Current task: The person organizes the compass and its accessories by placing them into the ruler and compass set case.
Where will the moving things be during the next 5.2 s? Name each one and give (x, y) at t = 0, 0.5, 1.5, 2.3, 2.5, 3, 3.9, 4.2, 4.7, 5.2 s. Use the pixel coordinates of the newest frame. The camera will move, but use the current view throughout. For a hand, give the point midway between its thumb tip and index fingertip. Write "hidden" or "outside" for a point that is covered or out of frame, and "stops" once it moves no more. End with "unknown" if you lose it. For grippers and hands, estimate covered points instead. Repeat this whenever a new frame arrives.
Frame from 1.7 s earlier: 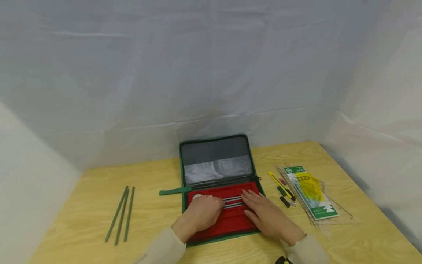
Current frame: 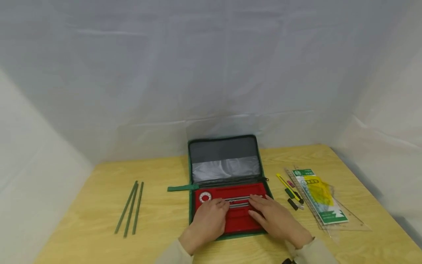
green pencil: (138, 208) (138, 208) (138, 208) (138, 208) (140, 196) (145, 197) (171, 187) (190, 185) (217, 194) (237, 207)
left hand: (222, 207) (214, 196) (162, 194) (140, 202) (137, 204) (135, 207) (159, 198) (174, 195) (198, 199) (213, 209)
right hand: (242, 204) (240, 198) (216, 196) (203, 197) (202, 198) (205, 198) (223, 192) unknown

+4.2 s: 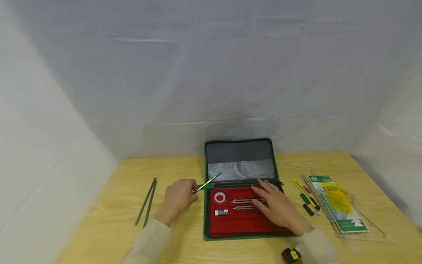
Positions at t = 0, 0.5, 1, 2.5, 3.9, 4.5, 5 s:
green pencil: (205, 184) (233, 194) (253, 208) (253, 218) (241, 218) stops
left hand: (190, 192) (213, 198) (227, 208) (223, 216) (219, 200) (200, 193) (180, 192)

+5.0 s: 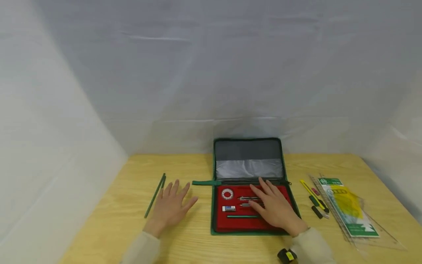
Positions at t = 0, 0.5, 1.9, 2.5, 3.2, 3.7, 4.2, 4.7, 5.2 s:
green pencil: hidden hidden (165, 190) (165, 193) (181, 183) (205, 183) (234, 194) (252, 207) (257, 213)
left hand: (188, 189) (172, 190) (155, 203) (156, 203) (170, 194) (190, 191) (211, 198) (227, 207) (233, 212)

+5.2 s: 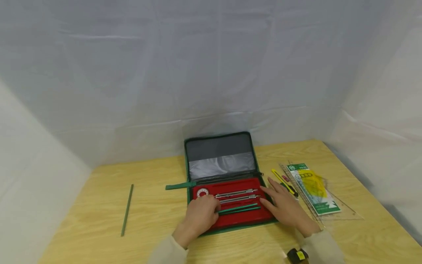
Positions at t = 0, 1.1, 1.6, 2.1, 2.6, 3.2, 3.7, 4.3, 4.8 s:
green pencil: (233, 209) (232, 213) (230, 213) (228, 213) (218, 217) stops
green pencil: (127, 210) (127, 210) (127, 210) (127, 210) (127, 210) (127, 210) (127, 210) (127, 210) (120, 203)
left hand: (210, 212) (203, 215) (202, 215) (202, 216) (202, 207) (190, 189) (167, 190) (140, 196) (125, 208)
right hand: (253, 191) (249, 207) (248, 210) (246, 210) (245, 202) (239, 190) (228, 189) unknown

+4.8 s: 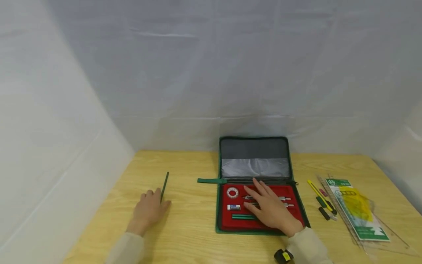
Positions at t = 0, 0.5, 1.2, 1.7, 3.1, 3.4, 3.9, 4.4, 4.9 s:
green pencil: (164, 189) (162, 189) (168, 187) (198, 181) (264, 208) (266, 215) (267, 221) (263, 221) (261, 220)
left hand: (161, 193) (155, 200) (158, 199) (185, 192) (239, 207) (243, 214) (245, 216) (235, 214) (233, 215)
right hand: (238, 193) (241, 195) (248, 193) (258, 192) (285, 194) (286, 195) (286, 201) (280, 217) (278, 219)

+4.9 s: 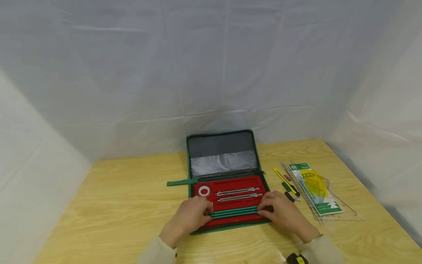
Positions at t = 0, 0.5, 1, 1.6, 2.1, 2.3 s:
left hand: (207, 214) (207, 213) (201, 192) (200, 187) (209, 187) unknown
right hand: (250, 211) (249, 209) (253, 195) (262, 186) (274, 186) unknown

